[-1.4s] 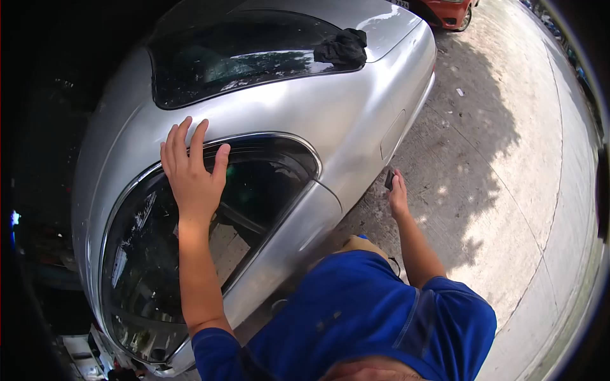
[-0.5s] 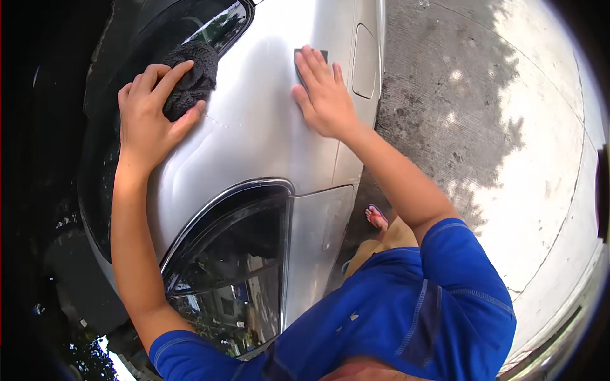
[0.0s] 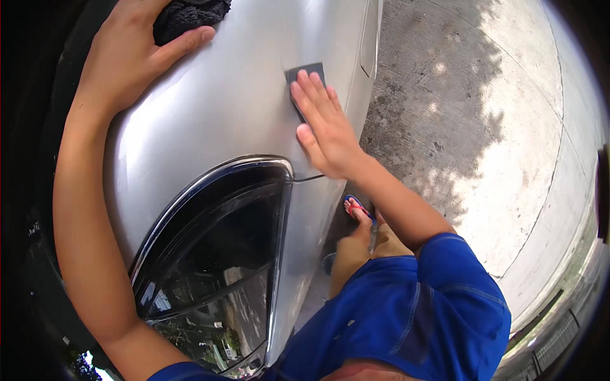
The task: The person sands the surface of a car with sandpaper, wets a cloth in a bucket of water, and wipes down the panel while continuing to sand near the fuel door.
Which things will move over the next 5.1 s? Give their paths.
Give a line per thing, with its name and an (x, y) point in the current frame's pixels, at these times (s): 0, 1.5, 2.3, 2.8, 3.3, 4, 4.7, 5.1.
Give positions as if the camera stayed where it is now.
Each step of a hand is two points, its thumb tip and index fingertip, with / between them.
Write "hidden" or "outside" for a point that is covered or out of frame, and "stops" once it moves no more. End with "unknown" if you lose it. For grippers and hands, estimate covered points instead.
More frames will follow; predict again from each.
dark gray sandpaper: (306, 88) (338, 94) (294, 116) outside (309, 77) (314, 66) (313, 80) (314, 76)
black cloth: (191, 15) outside outside outside outside (197, 12) (197, 11) (197, 6)
left hand: (209, 41)/outside (203, 28)/outside (206, 23)/outside (206, 23)/outside (204, 22)/outside (204, 26)/outside (206, 30)/outside (205, 25)/outside
right hand: (298, 128)/(295, 86) (322, 127)/(333, 85) (302, 89)/(313, 44) (310, 16)/outside (293, 123)/(297, 77) (294, 101)/(303, 54) (296, 123)/(305, 76) (295, 102)/(312, 57)

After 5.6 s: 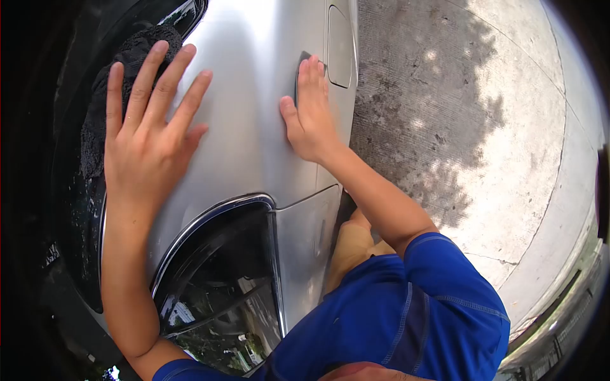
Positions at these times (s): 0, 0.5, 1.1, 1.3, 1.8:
dark gray sandpaper: (307, 76) (381, 153) (303, 170) (209, 190) (175, 163)
left hand: (195, 127)/(208, 73) (319, 94)/(316, 49) (146, 306)/(109, 287) (147, 315)/(111, 303) (94, 289)/(58, 265)
right hand: (282, 100)/(305, 63) (397, 151)/(372, 124) (305, 203)/(296, 160) (205, 233)/(194, 179) (172, 205)/(163, 147)

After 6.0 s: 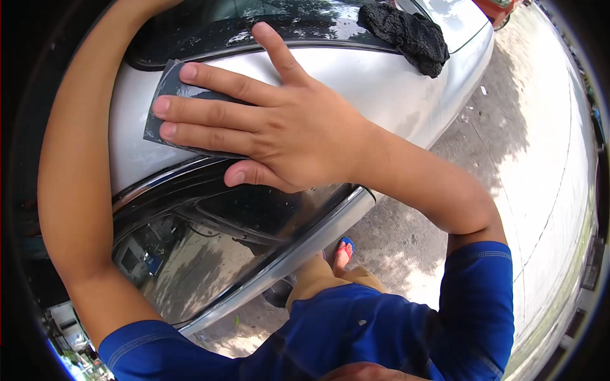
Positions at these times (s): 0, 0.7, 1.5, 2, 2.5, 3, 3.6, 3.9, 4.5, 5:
dark gray sandpaper: (195, 112) (392, 74) (388, 133) (454, 118) (450, 82) (462, 70) (462, 69) (455, 72) (458, 61) (477, 65)
black cloth: (408, 36) (408, 36) (408, 36) (427, 49) (426, 48) (421, 51) (422, 55) (425, 41) stops
left hand: outside (369, 1)/outside (365, 137)/(410, 90) (440, 72)/(456, 46) (437, 70)/(457, 50) (434, 66)/(453, 49) (433, 68)/(451, 47) (440, 56)/(450, 33) stops
right hand: (254, 168)/(212, 120) (373, 116)/(378, 70) (383, 159)/(410, 125) (434, 127)/(448, 112) (445, 88)/(454, 72) (445, 74)/(455, 60) (447, 76)/(453, 64) (447, 75)/(450, 62) (447, 69)/(451, 55) (461, 69)/(465, 59)

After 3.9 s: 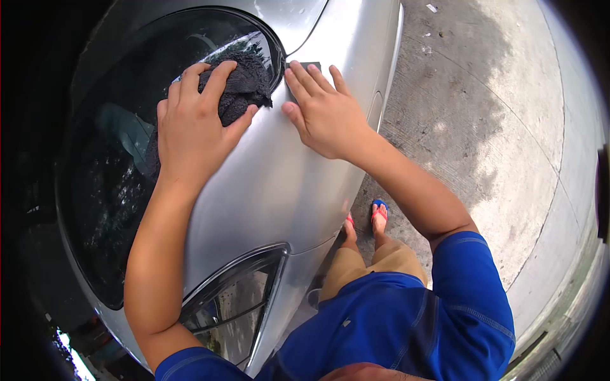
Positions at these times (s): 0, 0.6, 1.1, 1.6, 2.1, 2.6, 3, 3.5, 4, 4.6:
dark gray sandpaper: (305, 77) (302, 55) (343, 29) (321, 41) (315, 45) (320, 44) (310, 77) (307, 68) (317, 58) (339, 37)
black cloth: (234, 88) (239, 83) (241, 82) (243, 84) (244, 86) (244, 84) (244, 86) (242, 80) (242, 81) (291, 23)
left hand: (245, 107)/(232, 65) (247, 101)/(237, 57) (250, 106)/(239, 61) (248, 107)/(241, 60) (246, 110)/(241, 60) (247, 107)/(242, 58) (246, 105)/(241, 58) (245, 101)/(240, 52) (247, 102)/(241, 52) (286, 37)/(289, 12)
right hand: (290, 97)/(294, 65) (289, 87)/(292, 54) (320, 57)/(325, 32) (304, 71)/(311, 40) (301, 76)/(309, 43) (307, 70)/(310, 39) (305, 89)/(303, 57) (305, 84)/(299, 54) (304, 79)/(309, 45) (315, 71)/(321, 41)

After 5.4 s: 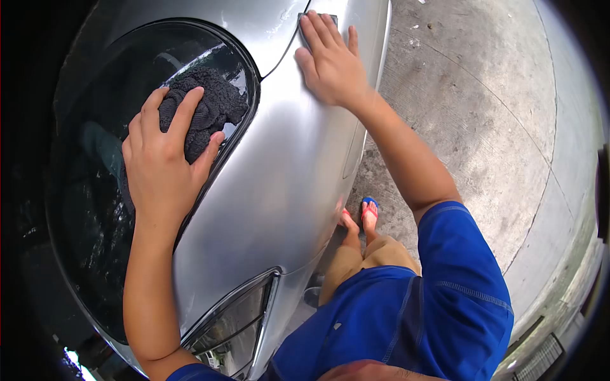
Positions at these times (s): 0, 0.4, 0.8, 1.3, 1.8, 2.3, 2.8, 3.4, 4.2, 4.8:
dark gray sandpaper: (317, 30) outside (375, 91) (388, 40) outside (325, 20) outside (320, 13) outside outside
black cloth: (202, 110) (207, 104) (181, 105) stops
left hand: (207, 134)/(195, 90) (209, 131)/(198, 88) (261, 154)/(254, 91) (353, 41)/outside (305, 117)/(300, 42) (304, 111)/(299, 40) (305, 122)/(301, 51) unknown
right hand: (296, 51)/(307, 17) outside (376, 76)/(368, 60) (375, 33)/(379, 36) outside outside outside outside outside outside

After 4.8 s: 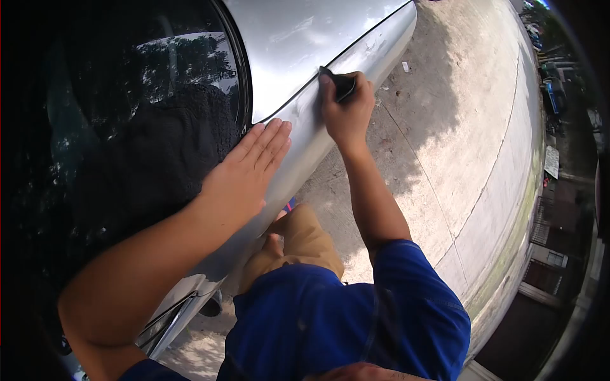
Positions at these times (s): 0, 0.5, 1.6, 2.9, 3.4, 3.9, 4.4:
dark gray sandpaper: (338, 84) (380, 45) (369, 48) (330, 192) (368, 174) (304, 156) (394, 46)
black cloth: (164, 148) (164, 148) (164, 148) (164, 148) (164, 148) (304, 70) (242, 24)
right hand: (318, 81)/(332, 83) (348, 56)/(362, 59) (337, 57)/(352, 62) (337, 191)/(335, 177) (364, 170)/(374, 151) (276, 174)/(297, 143) (365, 40)/(387, 32)

